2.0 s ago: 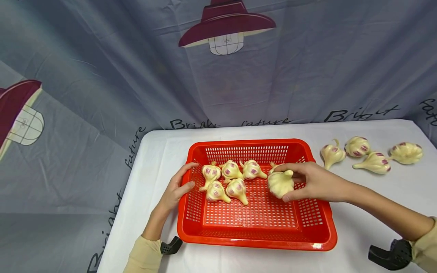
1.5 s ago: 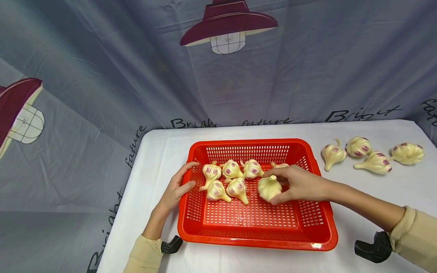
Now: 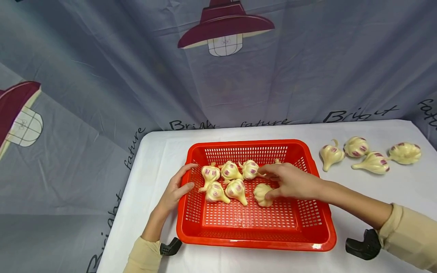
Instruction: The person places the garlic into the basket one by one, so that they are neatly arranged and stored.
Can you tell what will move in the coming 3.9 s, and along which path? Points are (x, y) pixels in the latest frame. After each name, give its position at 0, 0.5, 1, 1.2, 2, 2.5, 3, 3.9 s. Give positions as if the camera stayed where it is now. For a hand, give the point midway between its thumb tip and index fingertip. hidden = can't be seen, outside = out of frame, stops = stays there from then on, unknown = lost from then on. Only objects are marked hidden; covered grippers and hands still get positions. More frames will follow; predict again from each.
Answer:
right hand: (266, 186) (283, 172) (323, 161) (329, 167) (405, 185) (423, 172) (417, 157) (409, 150)

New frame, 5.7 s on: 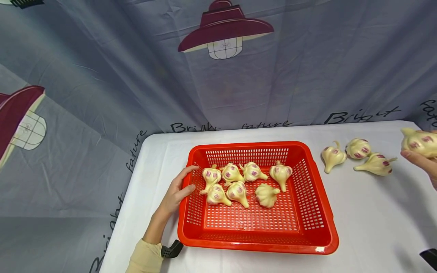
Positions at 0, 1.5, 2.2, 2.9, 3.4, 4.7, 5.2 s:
pale garlic bulb: (266, 196) (266, 196) (266, 196) (260, 196) (252, 200) stops
purple-streaked garlic bulb: (421, 143) (309, 181) (293, 195) (279, 193) (271, 195) stops
right hand: (419, 142) (308, 185) (293, 200) (281, 198) (274, 199) (288, 181) (335, 184)

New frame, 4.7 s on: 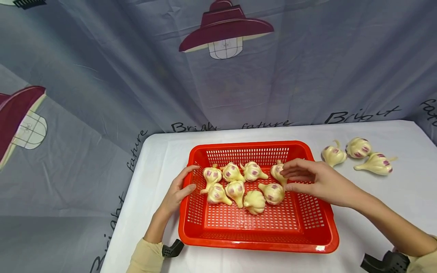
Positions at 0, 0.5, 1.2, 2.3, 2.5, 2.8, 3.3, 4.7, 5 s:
long-necked purple-streaked garlic bulb: (377, 164) (377, 164) (377, 164) (377, 164) (377, 162) (377, 162) (378, 163) (361, 158) (350, 153)
right hand: (289, 180) (335, 184) (399, 191) (387, 159) (383, 158) (382, 160) (383, 162) (362, 159) (350, 156)

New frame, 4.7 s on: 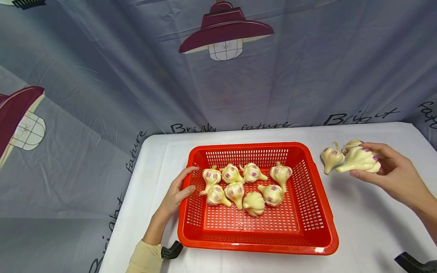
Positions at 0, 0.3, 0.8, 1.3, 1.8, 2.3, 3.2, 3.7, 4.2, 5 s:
long-necked purple-streaked garlic bulb: (361, 160) (349, 155) (302, 165) (262, 183) (237, 193) (225, 214) (221, 224) (219, 223) (221, 221) (221, 221)
right hand: (361, 161) (349, 158) (302, 166) (262, 186) (238, 196) (227, 219) (226, 225) (222, 225) (219, 220) (248, 192)

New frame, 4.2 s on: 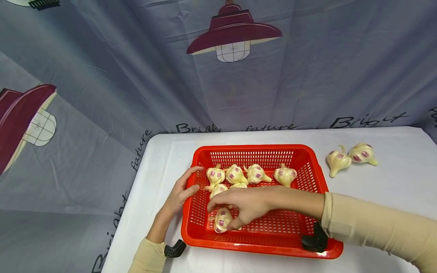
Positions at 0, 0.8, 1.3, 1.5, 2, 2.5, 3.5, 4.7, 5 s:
right hand: (223, 221) (252, 194) (290, 182) (305, 176) (336, 175) (373, 183) (396, 175) (368, 151) (364, 150)

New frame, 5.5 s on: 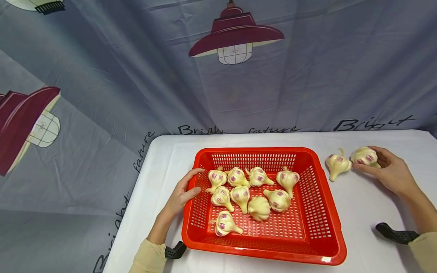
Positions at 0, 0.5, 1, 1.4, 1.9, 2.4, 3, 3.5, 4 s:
pale garlic bulb: (259, 209) (259, 209) (259, 209) (259, 209) (259, 209) (259, 209) (258, 203) (258, 198) (258, 195)
purple-streaked garlic bulb: (365, 157) (377, 156) (369, 156) (350, 163) (312, 191) (280, 213) (262, 227) (253, 225) (250, 224)
right hand: (371, 156) (378, 156) (371, 158) (354, 166) (318, 190) (284, 214) (265, 229) (254, 228) (251, 224)

